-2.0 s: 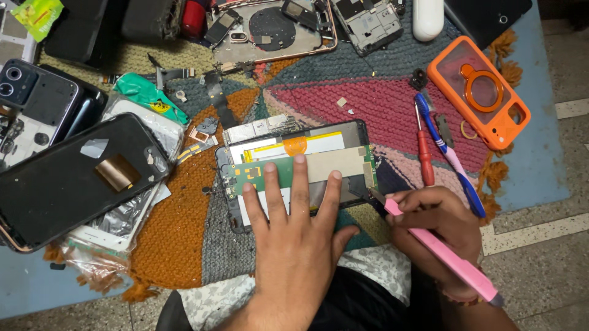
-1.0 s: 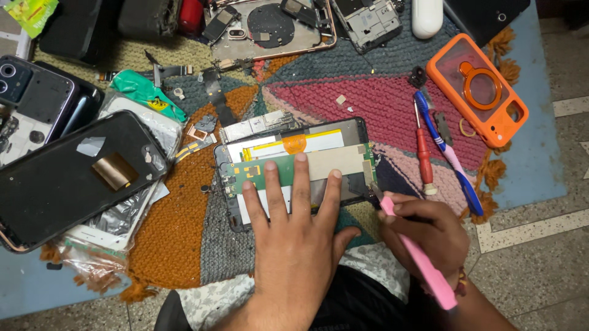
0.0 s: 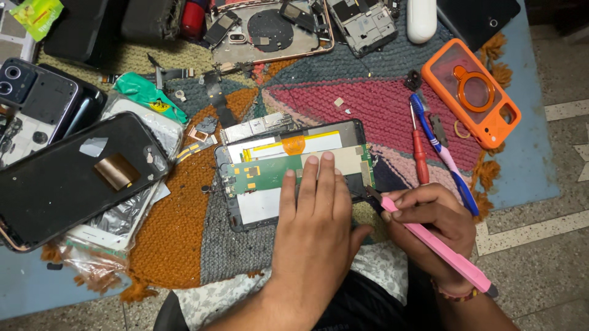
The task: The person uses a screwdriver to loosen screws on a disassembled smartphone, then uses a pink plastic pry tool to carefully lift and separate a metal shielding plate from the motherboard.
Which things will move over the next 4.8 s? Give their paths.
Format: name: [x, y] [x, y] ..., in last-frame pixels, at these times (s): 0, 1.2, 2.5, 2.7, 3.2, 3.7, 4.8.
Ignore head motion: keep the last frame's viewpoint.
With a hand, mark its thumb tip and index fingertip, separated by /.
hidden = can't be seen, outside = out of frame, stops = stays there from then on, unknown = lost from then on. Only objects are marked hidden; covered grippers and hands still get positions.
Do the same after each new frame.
pink pry tool: [433, 243] [430, 243] [412, 250] [408, 250] [401, 249] [420, 246] [392, 243]
left hand: [367, 234]/[339, 171] [380, 249]/[352, 169] [340, 215]/[350, 171] stops
right hand: [384, 218]/[398, 218] [383, 220]/[395, 219] [376, 223]/[383, 221] [375, 226]/[381, 221] [373, 224]/[378, 222] [378, 220]/[389, 217] [370, 230]/[372, 223]

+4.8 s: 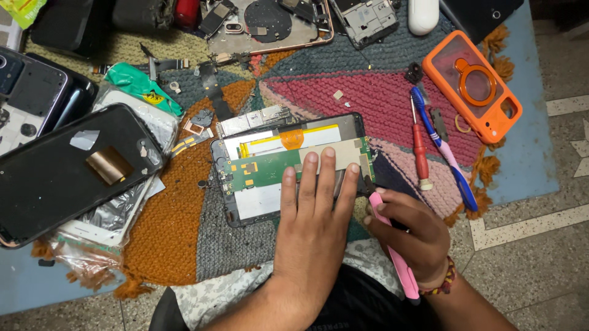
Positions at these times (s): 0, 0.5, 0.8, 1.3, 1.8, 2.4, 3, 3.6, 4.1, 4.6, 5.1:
pink pry tool: [393, 241] [422, 242] [418, 241] [393, 243] [440, 240] [400, 213] [385, 208] [390, 200] [401, 192] [393, 191] [398, 180]
right hand: [370, 228]/[372, 221] [381, 217]/[392, 215] [377, 217]/[386, 214] [370, 225]/[373, 219] [401, 203]/[407, 204] [375, 192]/[370, 175] [377, 189]/[371, 175] [372, 185]/[371, 168] [372, 186]/[363, 166] [368, 180]/[369, 163] [367, 165]/[373, 150]

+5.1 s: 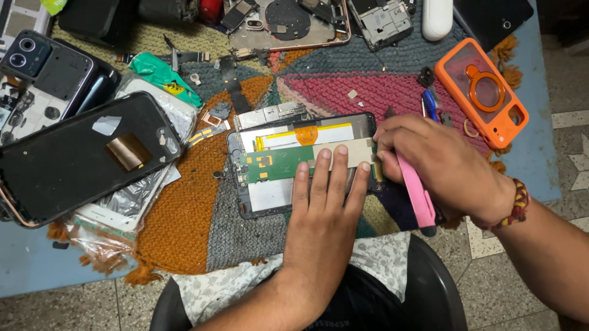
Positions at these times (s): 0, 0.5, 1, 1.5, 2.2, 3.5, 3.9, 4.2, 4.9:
pink pry tool: [411, 178] [417, 167] [451, 138] [421, 155] [494, 186] [419, 214] [420, 213] [417, 212] [412, 213]
right hand: [381, 162]/[388, 148] [384, 151]/[388, 136] [414, 111]/[420, 108] [402, 145]/[394, 126] [442, 150]/[445, 139] [381, 185]/[399, 183] [381, 184]/[399, 181] [381, 186]/[399, 183] [380, 189]/[393, 182]

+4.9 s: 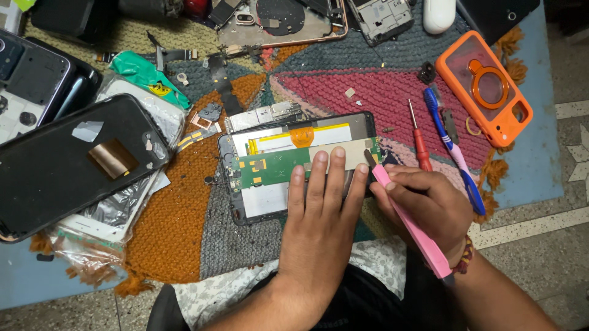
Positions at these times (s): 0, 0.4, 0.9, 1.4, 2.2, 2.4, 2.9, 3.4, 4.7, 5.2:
pink pry tool: [409, 217] [405, 217] [399, 212] [420, 214] [407, 217] [411, 213] [420, 214] [420, 213] [415, 214] [415, 214]
right hand: [375, 191]/[389, 185] [375, 190]/[385, 183] [378, 192]/[383, 184] [380, 186]/[401, 184] [378, 193]/[385, 187] [379, 187]/[389, 181] [378, 188]/[400, 184] [379, 188]/[401, 184] [375, 189]/[392, 184] [375, 187]/[395, 183]

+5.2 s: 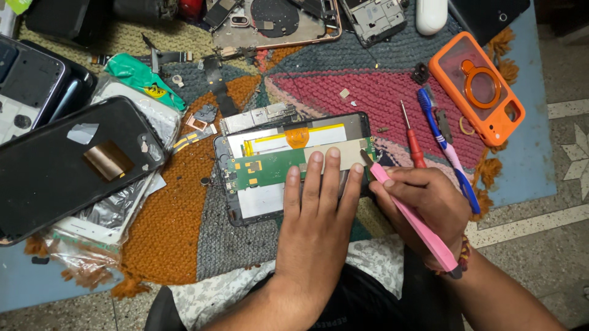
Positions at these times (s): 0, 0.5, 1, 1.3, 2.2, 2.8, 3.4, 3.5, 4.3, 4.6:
pink pry tool: [411, 214] [409, 215] [414, 215] [409, 215] [395, 217] [415, 214] [400, 216] [398, 217] [411, 213] [412, 213]
right hand: [371, 189]/[391, 184] [371, 190]/[388, 184] [374, 190]/[394, 184] [370, 191]/[388, 183] [369, 196]/[374, 189] [374, 190]/[395, 186] [375, 196]/[378, 185] [375, 198]/[378, 186] [372, 189]/[386, 181] [371, 190]/[387, 182]

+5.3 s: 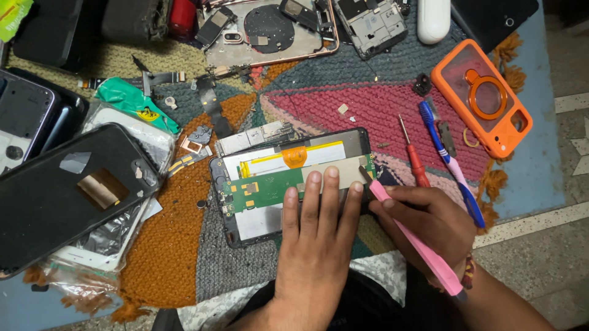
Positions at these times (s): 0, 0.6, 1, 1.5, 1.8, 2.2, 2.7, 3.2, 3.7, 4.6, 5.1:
pink pry tool: [412, 234] [399, 239] [397, 234] [420, 243] [424, 242] [421, 236] [407, 235] [420, 235] [415, 231] [425, 230] [416, 230]
right hand: [374, 210]/[386, 200] [374, 221]/[375, 207] [375, 215]/[376, 205] [379, 213]/[397, 208] [381, 211]/[399, 206] [380, 208]/[395, 201] [375, 204]/[380, 199] [378, 206]/[393, 201] [374, 201]/[386, 197] [380, 204]/[394, 197] [371, 200]/[381, 193]

